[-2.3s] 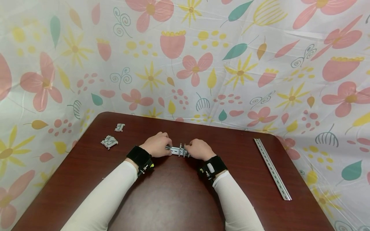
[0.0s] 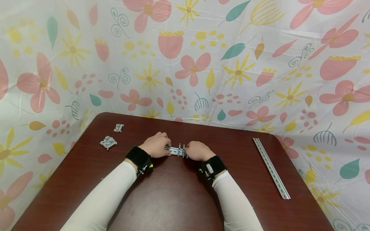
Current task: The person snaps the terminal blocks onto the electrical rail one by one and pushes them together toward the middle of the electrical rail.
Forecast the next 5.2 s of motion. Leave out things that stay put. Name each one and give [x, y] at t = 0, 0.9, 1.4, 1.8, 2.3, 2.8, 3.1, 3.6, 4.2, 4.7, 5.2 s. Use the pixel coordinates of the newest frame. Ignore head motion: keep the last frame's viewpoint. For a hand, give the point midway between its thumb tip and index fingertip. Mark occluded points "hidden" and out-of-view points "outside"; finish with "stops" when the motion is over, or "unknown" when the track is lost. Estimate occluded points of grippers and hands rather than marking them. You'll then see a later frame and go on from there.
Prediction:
slotted metal rail: [176, 151] [176, 151] [176, 151] [176, 151] [176, 151] [176, 151] [176, 151] [176, 151] [178, 145] [178, 138] [178, 138]
gray terminal block: [179, 150] [179, 150] [179, 150] [179, 150] [180, 151] [179, 150] [178, 150] [178, 149] [181, 144] [180, 137] [181, 136]
gray terminal block: [183, 151] [183, 151] [183, 151] [183, 150] [182, 151] [180, 150] [179, 150] [179, 149] [182, 144] [181, 137] [182, 136]
gray terminal block: [187, 151] [186, 151] [186, 151] [185, 150] [183, 151] [181, 150] [181, 150] [180, 149] [183, 144] [183, 137] [183, 136]
left hand: [176, 152] [176, 152] [179, 151] [183, 155] [183, 155] [182, 155] [182, 155] [181, 155] [169, 145] [168, 142] [169, 141]
right hand: [193, 152] [192, 152] [192, 150] [192, 153] [191, 154] [188, 153] [188, 153] [189, 152] [195, 148] [198, 145] [198, 144]

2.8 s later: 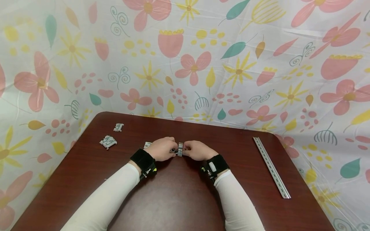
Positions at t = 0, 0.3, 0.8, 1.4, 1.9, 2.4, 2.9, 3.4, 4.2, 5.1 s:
slotted metal rail: [176, 151] [176, 151] [176, 151] [178, 145] [178, 138] [178, 137] [179, 135] [178, 132] [178, 126] [178, 126]
gray terminal block: [179, 150] [178, 150] [178, 149] [181, 143] [180, 136] [181, 136] [180, 134] [180, 131] [179, 124] [179, 124]
gray terminal block: [180, 150] [179, 150] [179, 149] [182, 143] [182, 136] [182, 136] [181, 134] [181, 131] [181, 124] [181, 124]
gray terminal block: [182, 150] [181, 150] [180, 149] [183, 143] [183, 136] [183, 136] [183, 134] [182, 131] [182, 124] [182, 124]
left hand: [182, 155] [182, 155] [181, 154] [169, 144] [168, 141] [169, 140] [170, 140] [172, 140] [174, 134] [175, 135]
right hand: [188, 153] [188, 152] [189, 152] [195, 147] [199, 144] [199, 143] [197, 143] [196, 141] [195, 135] [195, 134]

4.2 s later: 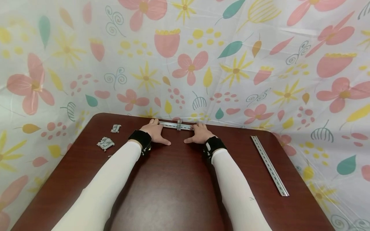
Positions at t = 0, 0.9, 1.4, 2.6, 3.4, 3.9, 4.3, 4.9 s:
left hand: [172, 134] [173, 135] [177, 136] [232, 174] [243, 190] stops
right hand: [193, 135] [193, 134] [203, 138] [265, 157] [271, 164] [272, 166] stops

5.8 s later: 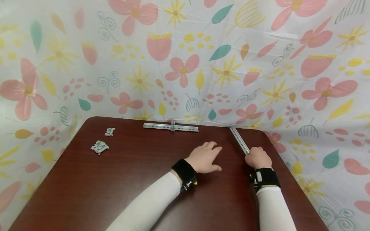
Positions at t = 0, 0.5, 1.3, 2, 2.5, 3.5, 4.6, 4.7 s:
slotted metal rail: [249, 155] [233, 153] [210, 152] [198, 158] [188, 160] [173, 161] stops
left hand: [228, 159] [212, 146] [207, 148] [192, 156] [183, 162] [163, 164] stops
right hand: [257, 158] [240, 156] [219, 155] [208, 160] [203, 162] [195, 163] [191, 164] [191, 163]

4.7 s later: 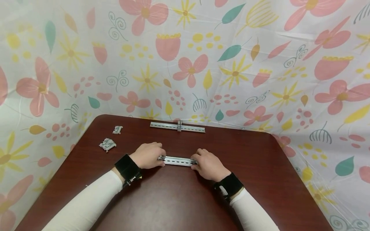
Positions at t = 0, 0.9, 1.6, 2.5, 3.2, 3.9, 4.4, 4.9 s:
gray terminal block: [110, 146] [110, 146] hidden [111, 142] [111, 139] [130, 135] [146, 137] [160, 140]
left hand: [169, 163] [158, 156] [122, 144] [114, 146] [113, 142] [135, 137] [152, 137] [166, 141]
right hand: [197, 164] [197, 163] [197, 163] [198, 163] [198, 163] [197, 163] [197, 162] [192, 157]

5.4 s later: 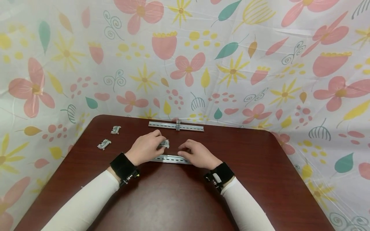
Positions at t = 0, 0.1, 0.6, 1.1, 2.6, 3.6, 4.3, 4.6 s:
gray terminal block: [165, 144] [166, 144] [172, 148] [175, 151] [175, 146] [176, 140] [178, 143] [178, 144]
left hand: [171, 145] [171, 146] [177, 149] [179, 150] [174, 147] [177, 146] [180, 148] [181, 150]

